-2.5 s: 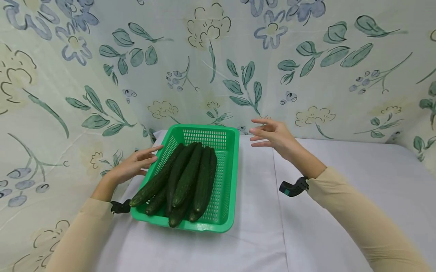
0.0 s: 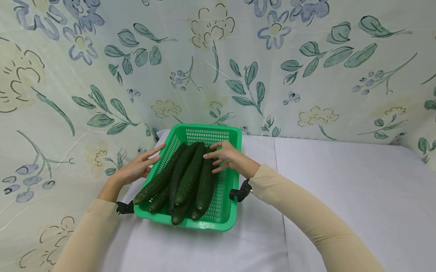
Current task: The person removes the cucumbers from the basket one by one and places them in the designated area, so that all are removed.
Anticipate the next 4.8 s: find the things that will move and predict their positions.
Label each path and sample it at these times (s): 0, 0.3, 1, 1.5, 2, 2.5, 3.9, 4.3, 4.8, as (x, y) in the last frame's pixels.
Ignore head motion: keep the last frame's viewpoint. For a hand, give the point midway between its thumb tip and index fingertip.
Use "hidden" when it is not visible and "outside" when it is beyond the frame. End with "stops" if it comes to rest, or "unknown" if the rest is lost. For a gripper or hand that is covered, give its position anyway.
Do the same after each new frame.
slender dark green cucumber: (205, 179) (205, 179) (205, 179) (206, 179) (206, 178) (209, 173) (247, 165) (252, 169) (256, 175)
right hand: (210, 152) (209, 155) (208, 159) (207, 159) (208, 158) (211, 152) (249, 141) (256, 145) (259, 152)

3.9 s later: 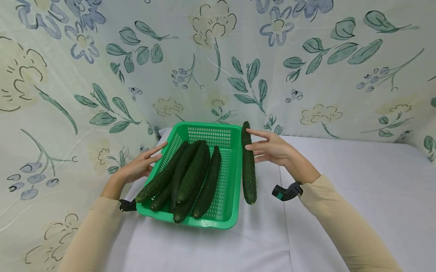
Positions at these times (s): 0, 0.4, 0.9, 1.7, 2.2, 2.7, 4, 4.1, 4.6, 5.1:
slender dark green cucumber: (249, 163) (255, 167) (258, 173) (257, 180) (255, 181) (253, 182) (256, 183) stops
right hand: (252, 139) (259, 143) (261, 150) (259, 159) (258, 161) (255, 162) (257, 164) (258, 165) (261, 164) (265, 154)

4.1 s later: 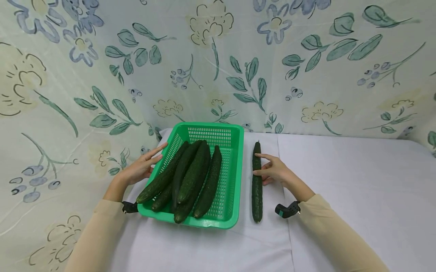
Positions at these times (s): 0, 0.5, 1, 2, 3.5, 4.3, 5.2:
right hand: (259, 164) (262, 163) (265, 153) (238, 132) (213, 153) (213, 163) (211, 166)

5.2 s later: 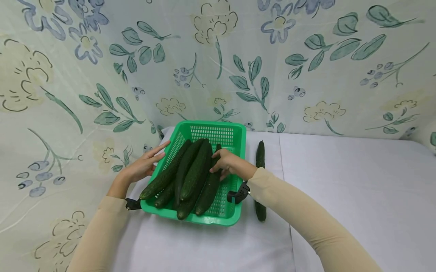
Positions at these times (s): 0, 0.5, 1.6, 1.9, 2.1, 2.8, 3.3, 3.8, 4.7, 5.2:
long dark green cucumber: (212, 181) (211, 182) (213, 175) (217, 169) (221, 167) (236, 163) (253, 160) (268, 162) (278, 173) (277, 178)
right hand: (214, 164) (213, 161) (215, 149) (220, 144) (224, 141) (239, 137) (256, 135) (269, 138) (278, 150) (277, 157)

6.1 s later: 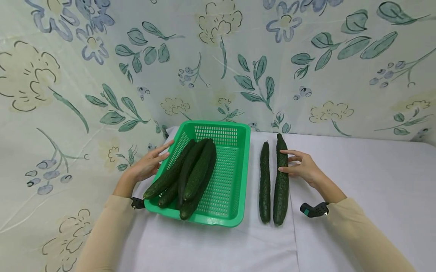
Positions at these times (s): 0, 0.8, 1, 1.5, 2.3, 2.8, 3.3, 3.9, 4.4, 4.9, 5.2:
right hand: (284, 160) (286, 161) (287, 160) (292, 147) (268, 127) (242, 127) (223, 134) (212, 142) (206, 148) (203, 151) (204, 152)

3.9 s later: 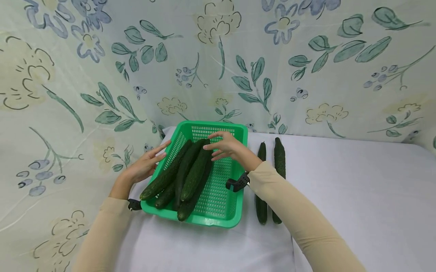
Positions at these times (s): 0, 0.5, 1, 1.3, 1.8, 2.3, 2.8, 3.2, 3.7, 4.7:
thick green cucumber: (196, 170) (196, 170) (196, 170) (196, 170) (198, 170) (199, 170) (204, 168) (211, 165) (223, 162) (248, 164)
right hand: (209, 142) (203, 149) (200, 152) (201, 152) (203, 152) (206, 151) (211, 146) (216, 140) (228, 138) (253, 137)

